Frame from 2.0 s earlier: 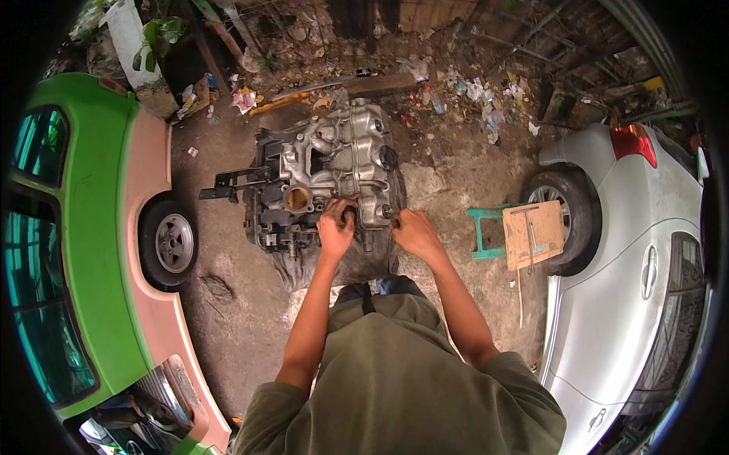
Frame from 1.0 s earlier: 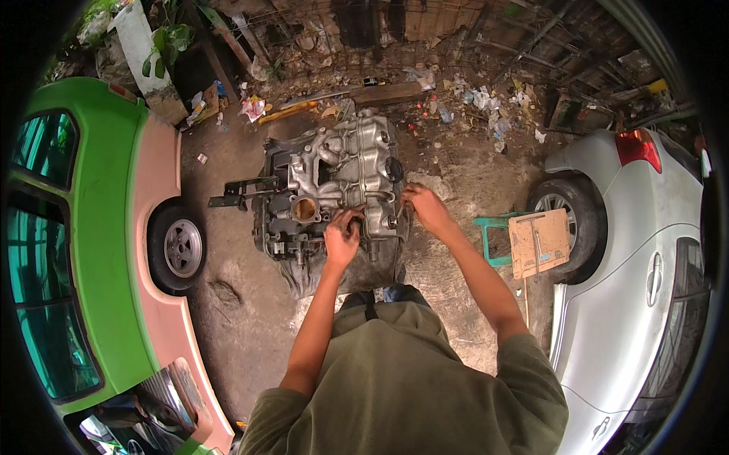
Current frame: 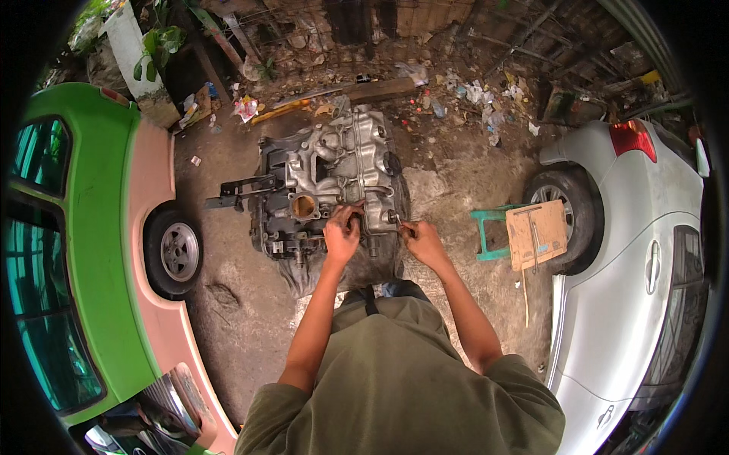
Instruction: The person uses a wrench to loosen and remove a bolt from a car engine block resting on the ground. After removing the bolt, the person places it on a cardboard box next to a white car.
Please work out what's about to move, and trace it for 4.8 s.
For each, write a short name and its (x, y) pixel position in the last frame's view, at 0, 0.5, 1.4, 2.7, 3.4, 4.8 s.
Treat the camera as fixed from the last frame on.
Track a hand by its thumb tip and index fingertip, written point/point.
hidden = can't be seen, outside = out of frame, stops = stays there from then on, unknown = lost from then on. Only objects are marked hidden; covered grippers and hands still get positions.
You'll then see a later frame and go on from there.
right hand: (403, 233)/(404, 230) (402, 239)/(401, 229) (399, 220)/(395, 215) (399, 222)/(399, 222) (400, 218)/(398, 222) (412, 229)/(408, 218)

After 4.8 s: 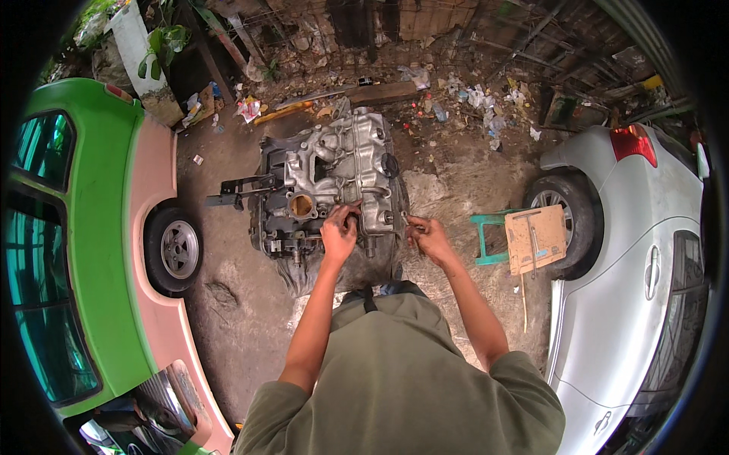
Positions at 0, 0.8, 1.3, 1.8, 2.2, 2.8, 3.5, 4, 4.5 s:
slim metal wrench: (410, 231) (397, 235) (400, 238) (398, 231) (402, 210) (411, 226) (398, 233) (401, 231) (400, 201)
right hand: (410, 230)/(406, 220) (395, 228)/(391, 224) (395, 231)/(395, 219) (400, 239)/(396, 212) (410, 218)/(397, 195) (412, 233)/(407, 217) (400, 241)/(395, 224) (409, 238)/(400, 221) (418, 208)/(403, 196)

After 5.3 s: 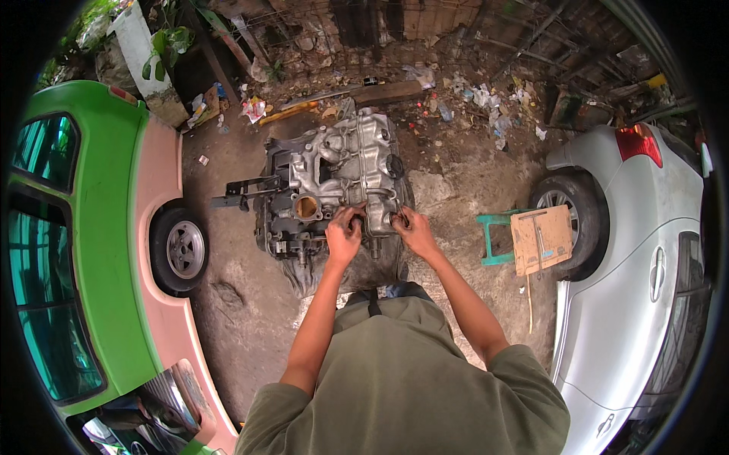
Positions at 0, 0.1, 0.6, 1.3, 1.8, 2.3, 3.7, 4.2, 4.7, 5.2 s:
slim metal wrench: (402, 220) (403, 220) (402, 223) (414, 230) (405, 238) (401, 238) (413, 233) (403, 233) (411, 236) (418, 211)
right hand: (392, 218)/(400, 218) (392, 220)/(400, 218) (392, 223)/(397, 222) (413, 231)/(405, 226) (409, 234)/(402, 233) (400, 228)/(402, 235) (415, 244)/(412, 227) (403, 244)/(409, 236) (411, 252)/(411, 232) (432, 223)/(424, 206)

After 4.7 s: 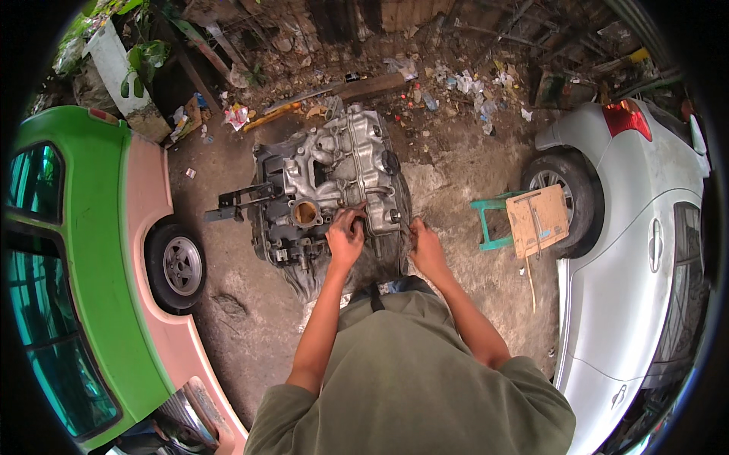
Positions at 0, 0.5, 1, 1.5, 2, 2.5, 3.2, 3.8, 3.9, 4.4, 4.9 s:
slim metal wrench: (411, 231) (416, 204) (407, 235) (412, 234) (407, 229) (404, 211) (413, 235) stops
right hand: (413, 247)/(412, 226) (431, 215)/(421, 200) (406, 241)/(403, 223) (408, 227)/(407, 234) (403, 220)/(403, 226) (411, 216)/(399, 200) (410, 227)/(404, 232) (402, 218)/(401, 228) (401, 217)/(402, 228) (399, 210)/(403, 224) (401, 228)/(403, 227)

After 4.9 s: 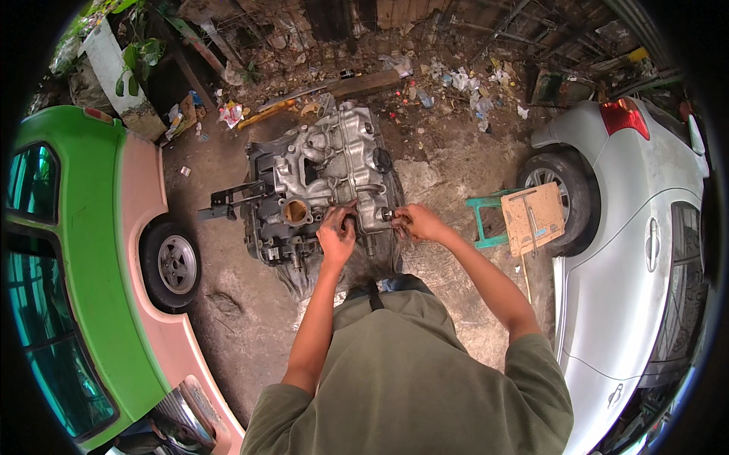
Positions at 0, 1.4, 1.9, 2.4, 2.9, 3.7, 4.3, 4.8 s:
slim metal wrench: (404, 227) (404, 233) (402, 235) (406, 199) (408, 235) (400, 230) (397, 209) (413, 225)
right hand: (394, 226)/(395, 225) (396, 214)/(395, 224) (393, 215)/(389, 227) (413, 204)/(404, 194) (401, 219)/(398, 227) (390, 217)/(396, 228) (404, 212)/(391, 203) (409, 217)/(405, 215)

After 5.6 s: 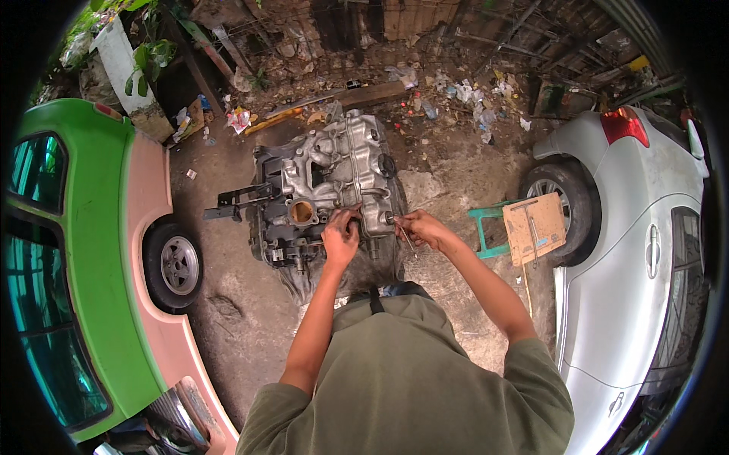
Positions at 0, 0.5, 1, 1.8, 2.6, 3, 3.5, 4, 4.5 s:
slim metal wrench: (407, 238) (406, 240) (409, 206) (403, 218) (406, 220) (408, 223) (407, 216) stops
right hand: (392, 217)/(397, 233) (393, 224)/(398, 233) (410, 210)/(406, 204) (395, 215)/(400, 221) (403, 206)/(393, 219) (401, 212)/(399, 220) (401, 224)/(399, 214) (398, 223)/(406, 214) (400, 220)/(405, 217)

